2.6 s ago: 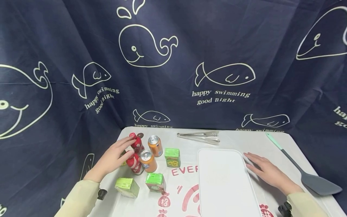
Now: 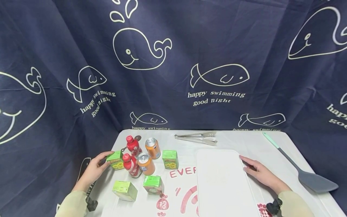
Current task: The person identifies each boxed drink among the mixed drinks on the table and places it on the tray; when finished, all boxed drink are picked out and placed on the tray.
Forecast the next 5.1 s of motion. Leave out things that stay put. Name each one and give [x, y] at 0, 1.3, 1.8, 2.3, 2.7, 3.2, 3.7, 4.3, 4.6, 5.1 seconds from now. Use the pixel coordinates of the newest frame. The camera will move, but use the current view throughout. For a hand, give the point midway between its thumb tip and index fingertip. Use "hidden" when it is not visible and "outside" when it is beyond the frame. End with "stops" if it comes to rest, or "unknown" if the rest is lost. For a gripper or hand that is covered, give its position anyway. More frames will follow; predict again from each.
green drink carton with yellow flowers: [115, 160] [116, 159] [116, 160] [115, 159] [114, 154] [116, 146] [124, 143] [134, 141] [140, 140] [151, 140]
left hand: [114, 158] [115, 158] [114, 159] [111, 157] [111, 152] [112, 144] [119, 140] [130, 137] [136, 137] [147, 137]

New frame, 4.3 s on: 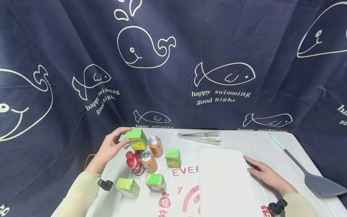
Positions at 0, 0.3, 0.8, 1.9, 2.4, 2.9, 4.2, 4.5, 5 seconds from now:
green drink carton with yellow flowers: [136, 139] [142, 139] [152, 139] [170, 139] [177, 140] [184, 141] [204, 148] [211, 150] [222, 153]
left hand: [133, 135] [139, 135] [150, 135] [168, 135] [176, 136] [183, 136] [204, 143] [212, 145] [223, 147]

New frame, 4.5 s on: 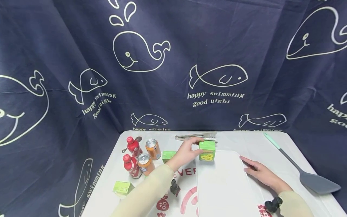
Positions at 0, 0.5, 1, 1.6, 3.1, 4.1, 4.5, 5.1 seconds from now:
green drink carton with yellow flowers: [207, 151] [219, 153] [222, 156] [227, 157] stops
left hand: [208, 146] [219, 148] [224, 150] [228, 152] [219, 152] [190, 170] [178, 173] [161, 178]

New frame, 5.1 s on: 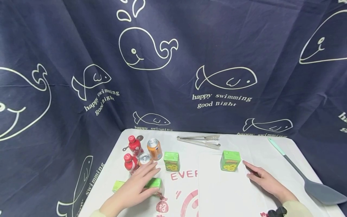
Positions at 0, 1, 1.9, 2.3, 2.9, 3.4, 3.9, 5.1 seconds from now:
pale yellow-green drink carton: [119, 187] [119, 187] [119, 187] [119, 187] [128, 190] stops
left hand: [162, 180] [143, 184] [130, 186] [126, 189] [125, 188] stops

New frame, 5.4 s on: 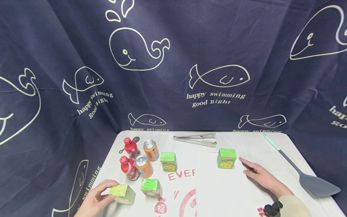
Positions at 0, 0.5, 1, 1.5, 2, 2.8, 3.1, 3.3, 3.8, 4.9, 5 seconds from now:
pale yellow-green drink carton: [123, 193] [123, 192] [123, 188] [124, 182] [129, 177] [133, 173] [139, 169] [143, 167] [151, 163] [169, 158] [171, 157]
left hand: [119, 192] [119, 189] [119, 184] [120, 178] [125, 173] [130, 168] [137, 164] [141, 162] [150, 158] [170, 152] [171, 152]

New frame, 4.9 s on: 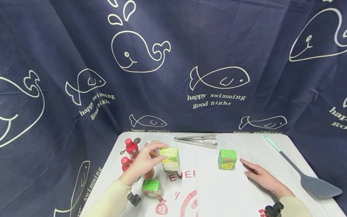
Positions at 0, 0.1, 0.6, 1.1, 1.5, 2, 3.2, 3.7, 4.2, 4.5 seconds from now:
pale yellow-green drink carton: [170, 159] [171, 158] [179, 155] [188, 153] [195, 155] [202, 157] [205, 158] stops
left hand: [171, 153] [172, 152] [180, 149] [190, 148] [198, 150] [204, 151] [208, 152] [206, 151] [199, 151] [189, 150]

